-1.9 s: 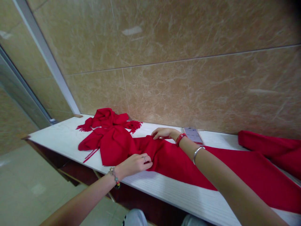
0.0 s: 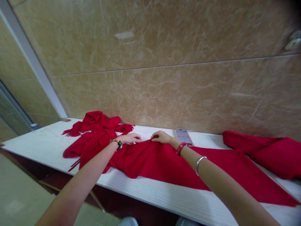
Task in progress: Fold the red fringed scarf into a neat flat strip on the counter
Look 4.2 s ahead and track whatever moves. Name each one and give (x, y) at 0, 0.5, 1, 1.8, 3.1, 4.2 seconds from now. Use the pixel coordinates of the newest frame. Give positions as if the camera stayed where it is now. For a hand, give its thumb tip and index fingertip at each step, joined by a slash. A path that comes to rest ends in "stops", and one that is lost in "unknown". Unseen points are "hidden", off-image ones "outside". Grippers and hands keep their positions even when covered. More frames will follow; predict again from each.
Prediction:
red fringed scarf: (158, 161) (155, 161) (154, 161) (154, 161) (149, 154) (152, 147)
left hand: (142, 143)/(141, 145) (137, 142)/(134, 144) (134, 143)/(132, 142) (137, 146)/(139, 141) (136, 146)/(137, 146) (132, 145)/(137, 142)
right hand: (153, 141)/(150, 141) (158, 143)/(156, 144) (158, 143)/(157, 144) (159, 143)/(158, 144) (157, 161)/(154, 152) (165, 150)/(159, 148)

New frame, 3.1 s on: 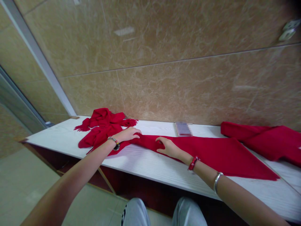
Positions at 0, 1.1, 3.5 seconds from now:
red fringed scarf: (151, 143) (154, 136) (151, 110)
left hand: (140, 137)/(141, 136) (137, 135)/(140, 133) (114, 108)/(120, 109)
right hand: (159, 149)/(156, 141) (165, 139)/(160, 137) (245, 105)/(231, 107)

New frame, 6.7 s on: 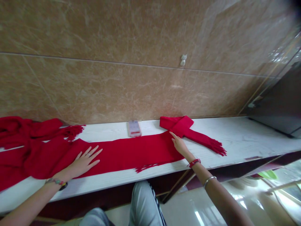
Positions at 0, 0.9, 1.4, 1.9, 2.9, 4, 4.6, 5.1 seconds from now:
red fringed scarf: (120, 154) (119, 157) (116, 157) (106, 159) (105, 161) (105, 159) (101, 161) (93, 162)
left hand: (99, 160)/(102, 150) (93, 164)/(98, 152) (86, 161)/(90, 150) (60, 169)/(61, 160) (94, 158)/(94, 148) (85, 160)/(85, 151) (80, 160)/(82, 152) (80, 161)/(83, 152)
right hand: (174, 139)/(171, 132) (172, 142)/(170, 137) (163, 145)/(161, 139) (159, 144)/(158, 138) (114, 155)/(115, 145) (126, 153)/(128, 143) (110, 165)/(113, 154) (98, 165)/(99, 155)

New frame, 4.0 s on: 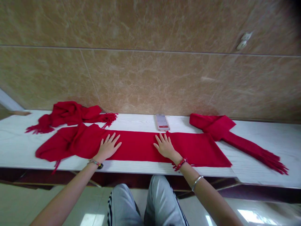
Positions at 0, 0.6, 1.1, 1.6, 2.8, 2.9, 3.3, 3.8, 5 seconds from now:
red fringed scarf: (136, 146) (133, 147) (127, 147) (124, 147) (125, 145) (126, 145) (129, 141) (158, 127) (155, 140)
left hand: (120, 144)/(119, 136) (117, 143)/(117, 136) (117, 144)/(118, 136) (111, 148)/(112, 138) (127, 134)/(127, 134) (127, 134)/(128, 133) (129, 129)/(129, 130) (162, 107)/(162, 109) (116, 141)/(121, 137)
right hand: (155, 144)/(157, 136) (143, 153)/(144, 143) (133, 150)/(132, 141) (132, 150)/(132, 141) (127, 158)/(127, 160) (128, 159)/(128, 160) (132, 155)/(130, 156) (179, 143)/(170, 135) (189, 139)/(182, 134)

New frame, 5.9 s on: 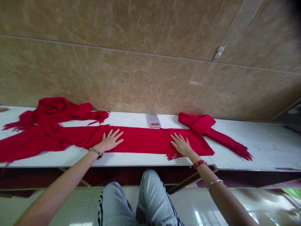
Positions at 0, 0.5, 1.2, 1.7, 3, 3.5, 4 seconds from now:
red fringed scarf: (139, 140) (134, 139) (133, 139) (134, 137) (139, 140) (133, 139) (125, 137)
left hand: (122, 140)/(124, 133) (118, 150)/(130, 145) (127, 142)/(128, 141) (128, 145)/(130, 144) (130, 152)/(135, 152) (134, 160)/(139, 154) (132, 157)/(138, 155)
right hand: (173, 143)/(170, 137) (143, 155)/(136, 150) (142, 146)/(139, 142) (141, 144)/(140, 144) (148, 153)/(147, 155) (142, 147)/(136, 145) (135, 144)/(128, 141)

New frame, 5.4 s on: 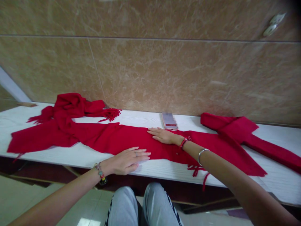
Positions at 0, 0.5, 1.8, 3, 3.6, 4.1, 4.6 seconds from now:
red fringed scarf: (143, 141) (146, 140) (132, 142) (141, 137) (141, 139) (139, 147) (141, 150)
left hand: (138, 167)/(151, 161) (160, 174)/(173, 166) (124, 158)/(129, 152) (121, 143)/(125, 144) (118, 154)/(123, 154) (121, 155)/(124, 155) (120, 155)/(126, 154)
right hand: (153, 139)/(146, 134) (162, 145)/(154, 140) (142, 155)/(136, 146) (138, 151)/(135, 148) (128, 150)/(120, 147) (131, 139)/(124, 135) (128, 141)/(121, 136)

